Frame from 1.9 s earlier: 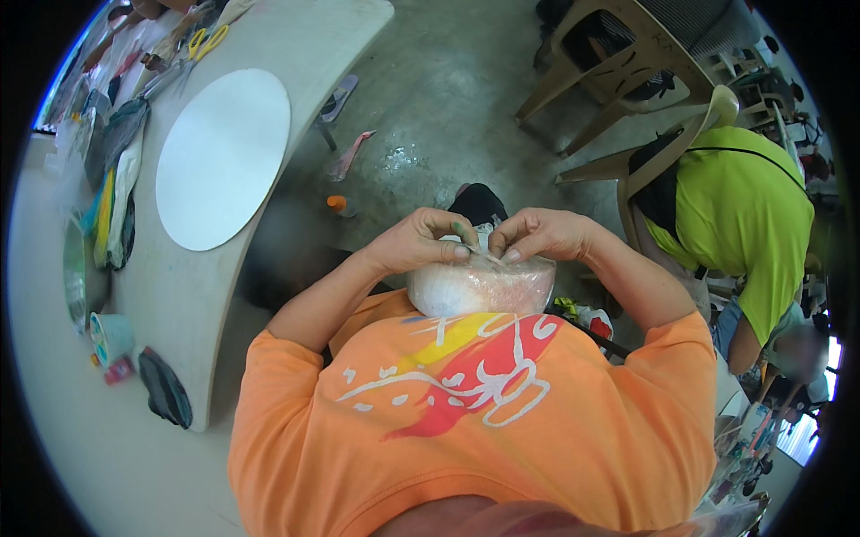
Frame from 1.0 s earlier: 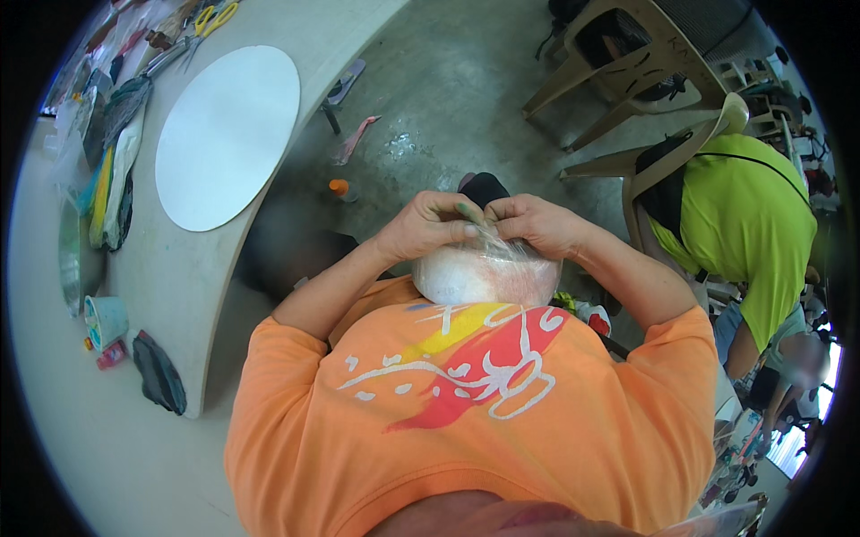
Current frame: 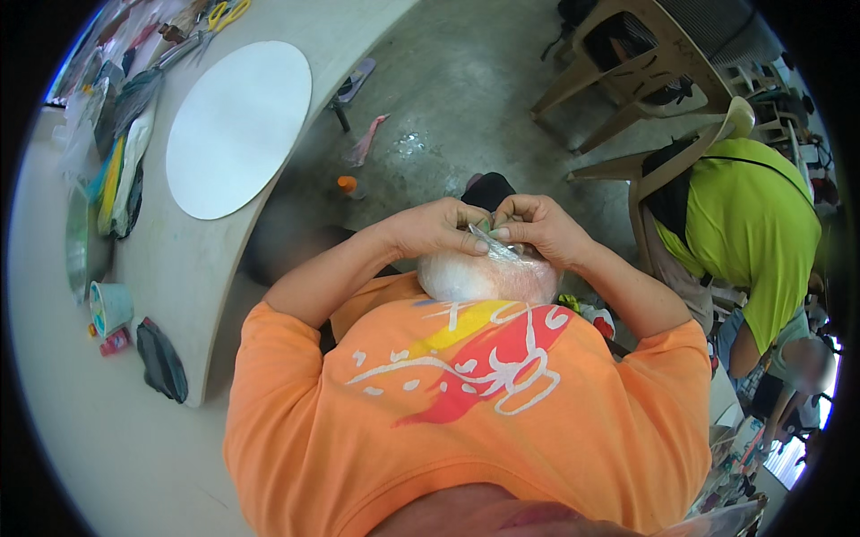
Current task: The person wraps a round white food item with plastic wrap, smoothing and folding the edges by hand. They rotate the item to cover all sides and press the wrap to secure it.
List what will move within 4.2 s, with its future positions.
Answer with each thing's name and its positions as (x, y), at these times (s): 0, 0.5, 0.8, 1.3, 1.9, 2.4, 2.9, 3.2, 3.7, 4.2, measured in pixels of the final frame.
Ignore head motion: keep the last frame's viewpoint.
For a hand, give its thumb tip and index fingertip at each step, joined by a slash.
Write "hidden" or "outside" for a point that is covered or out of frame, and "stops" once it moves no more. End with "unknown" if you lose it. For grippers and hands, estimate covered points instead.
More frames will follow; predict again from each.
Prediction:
left hand: (487, 253)/(489, 249) (475, 227)/(477, 219) (475, 252)/(485, 232) (461, 246)/(478, 227) (426, 159)/(435, 164) (464, 257)/(468, 229) (464, 253)/(458, 236) (463, 259)/(466, 231) (460, 257)/(472, 197) (462, 267)/(482, 227)
right hand: (494, 232)/(496, 231) (486, 234)/(486, 235) (480, 236)/(482, 237) (479, 239)/(481, 239) (487, 236)/(487, 237) (486, 233)/(484, 229) (497, 200)/(502, 188) (487, 234)/(495, 235) (485, 235)/(489, 230) (489, 197)/(491, 198)

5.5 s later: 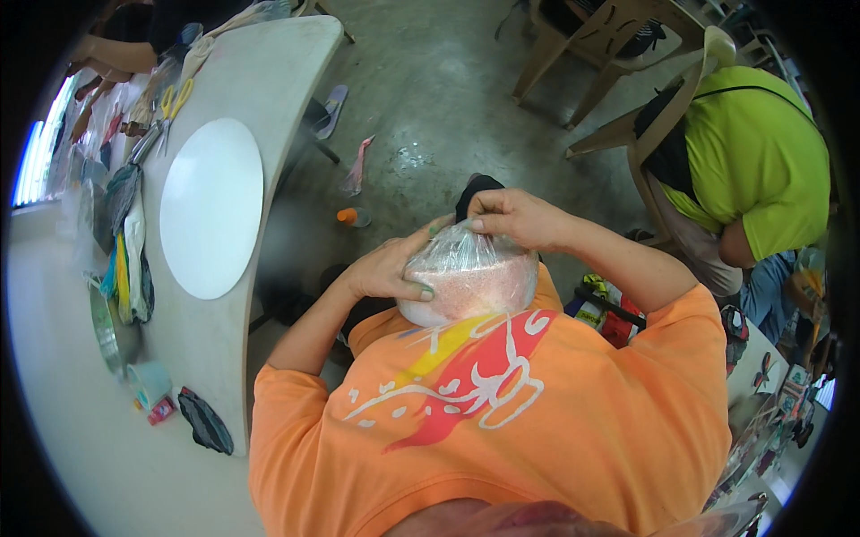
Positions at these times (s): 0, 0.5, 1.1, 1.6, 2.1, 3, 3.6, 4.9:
round white food item in plastic wrap: (469, 283) (469, 283) (459, 279) (495, 277) (481, 278) (474, 275) (475, 272) (470, 280)
left hand: (431, 304)/(446, 216) (433, 310)/(454, 234) (407, 313)/(438, 259) (431, 309)/(473, 260) (451, 284)/(456, 245) (443, 281)/(445, 241) (446, 278)/(448, 204) (449, 229)/(454, 231)
right hand: (469, 231)/(475, 236) (447, 251)/(455, 242) (498, 202)/(483, 233) (542, 215)/(539, 235) (513, 230)/(531, 234) (463, 239)/(462, 220) (493, 238)/(465, 222) (497, 215)/(474, 206)

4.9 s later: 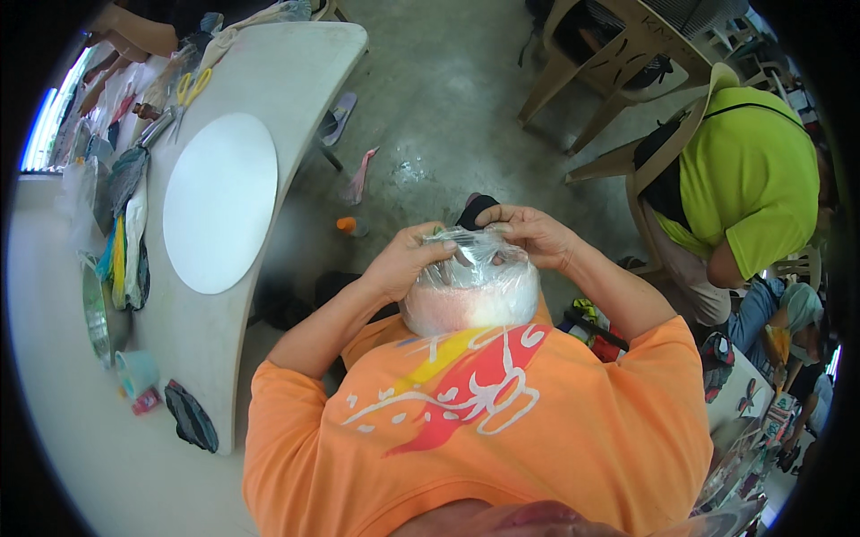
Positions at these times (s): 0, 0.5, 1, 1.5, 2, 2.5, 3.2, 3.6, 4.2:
left hand: (454, 245)/(459, 247) (450, 245)/(455, 246) (443, 239)/(450, 237) (464, 253)/(463, 245) (464, 239)/(464, 228) (470, 233)/(469, 222) (454, 225)/(452, 214) (454, 218)/(454, 212) (459, 194)/(451, 183)
right hand: (501, 235)/(478, 224) (502, 244)/(482, 237) (509, 259)/(487, 231) (489, 262)/(469, 234) (479, 244)/(464, 223) (489, 234)/(478, 227) (481, 236)/(483, 237) (496, 211)/(494, 223) (486, 218)/(488, 227)

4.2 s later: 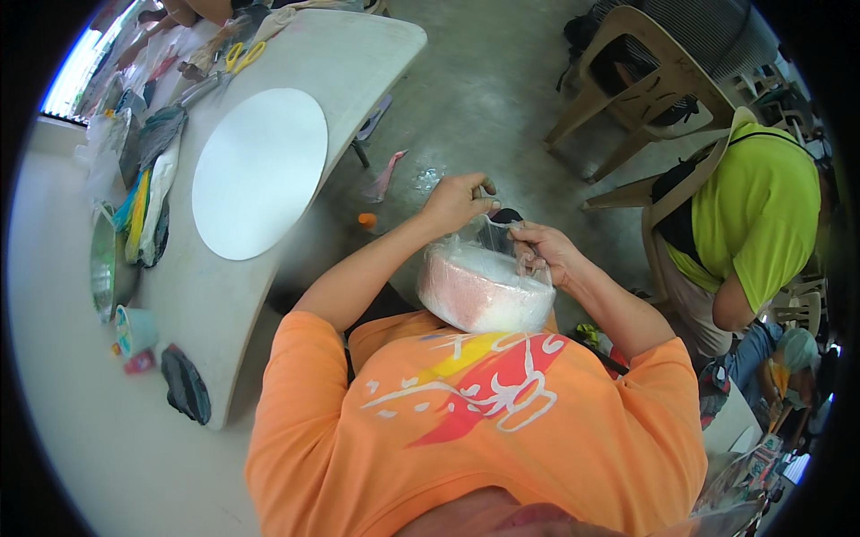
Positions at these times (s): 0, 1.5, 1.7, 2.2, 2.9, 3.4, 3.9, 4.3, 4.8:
left hand: (491, 202)/(484, 190) (443, 244)/(447, 233) (470, 275)/(473, 265) (468, 270)/(485, 245) (480, 292)/(496, 272) (480, 278)/(483, 271) (484, 274)/(478, 268) (490, 279)/(484, 279) (488, 277)/(483, 275)
right hand: (513, 228)/(514, 237) (513, 230)/(515, 240) (516, 221)/(517, 233) (483, 238)/(490, 246) (492, 195)/(493, 195) (485, 217)/(487, 215) (468, 214)/(469, 206) (503, 228)/(483, 228) (525, 280)/(519, 270)

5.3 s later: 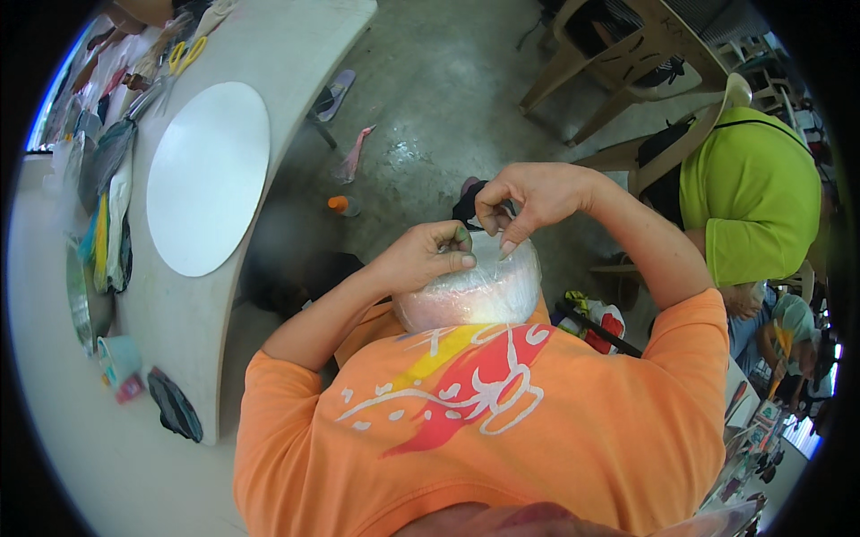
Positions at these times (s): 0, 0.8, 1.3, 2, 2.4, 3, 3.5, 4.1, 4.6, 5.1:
round white food item in plastic wrap: (469, 285) (467, 282) (465, 281) (470, 283) (467, 283) (466, 274) (487, 224) (485, 224) (494, 224) (496, 220)
left hand: (471, 267)/(464, 258) (488, 247)/(478, 235) (454, 217)/(459, 200) (467, 325)/(480, 266) (464, 321)/(488, 271) (469, 340)/(498, 287) (476, 290)/(500, 272) (490, 291)/(500, 270) (497, 282)/(508, 247) (514, 251)/(529, 215)
right hand: (507, 253)/(496, 237) (489, 232)/(479, 225) (494, 252)/(489, 245) (485, 236)/(484, 227) (470, 253)/(469, 242) (521, 222)/(498, 242) (535, 210)/(534, 197) (528, 219)/(528, 210) (532, 220)/(529, 212) (520, 200)/(517, 192)

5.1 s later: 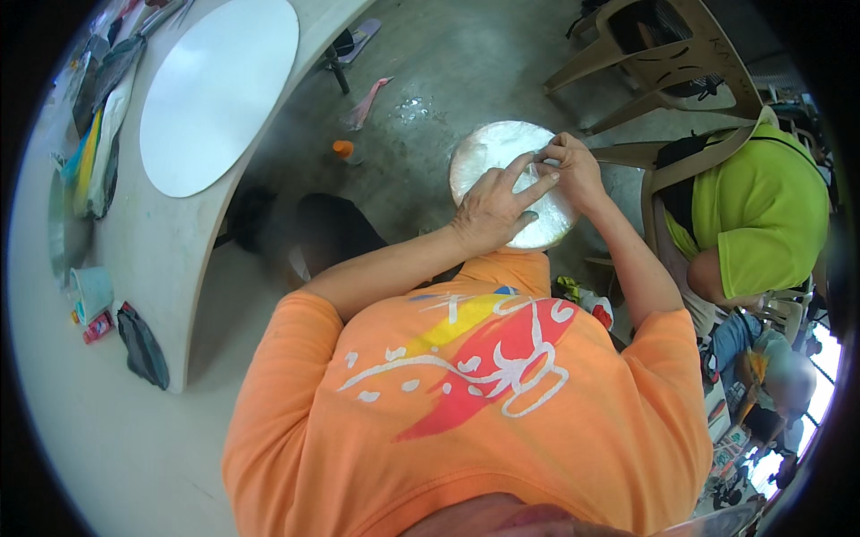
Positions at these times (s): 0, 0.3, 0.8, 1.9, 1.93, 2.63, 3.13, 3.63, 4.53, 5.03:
left hand: (529, 219)/(553, 184) (528, 214)/(545, 202) (530, 215)/(544, 205) (527, 217)/(541, 209) (527, 217)/(540, 209) (484, 163)/(484, 152) (499, 183)/(499, 169) (522, 163)/(523, 150) (486, 167)/(480, 153) (493, 164)/(490, 154)
right hand: (541, 169)/(540, 161) (547, 161)/(542, 155) (533, 140)/(529, 131) (538, 177)/(532, 167) (538, 180)/(532, 168) (518, 192)/(518, 164) (520, 192)/(519, 163) (524, 192)/(525, 167) (510, 180)/(519, 165) (514, 178)/(519, 166)

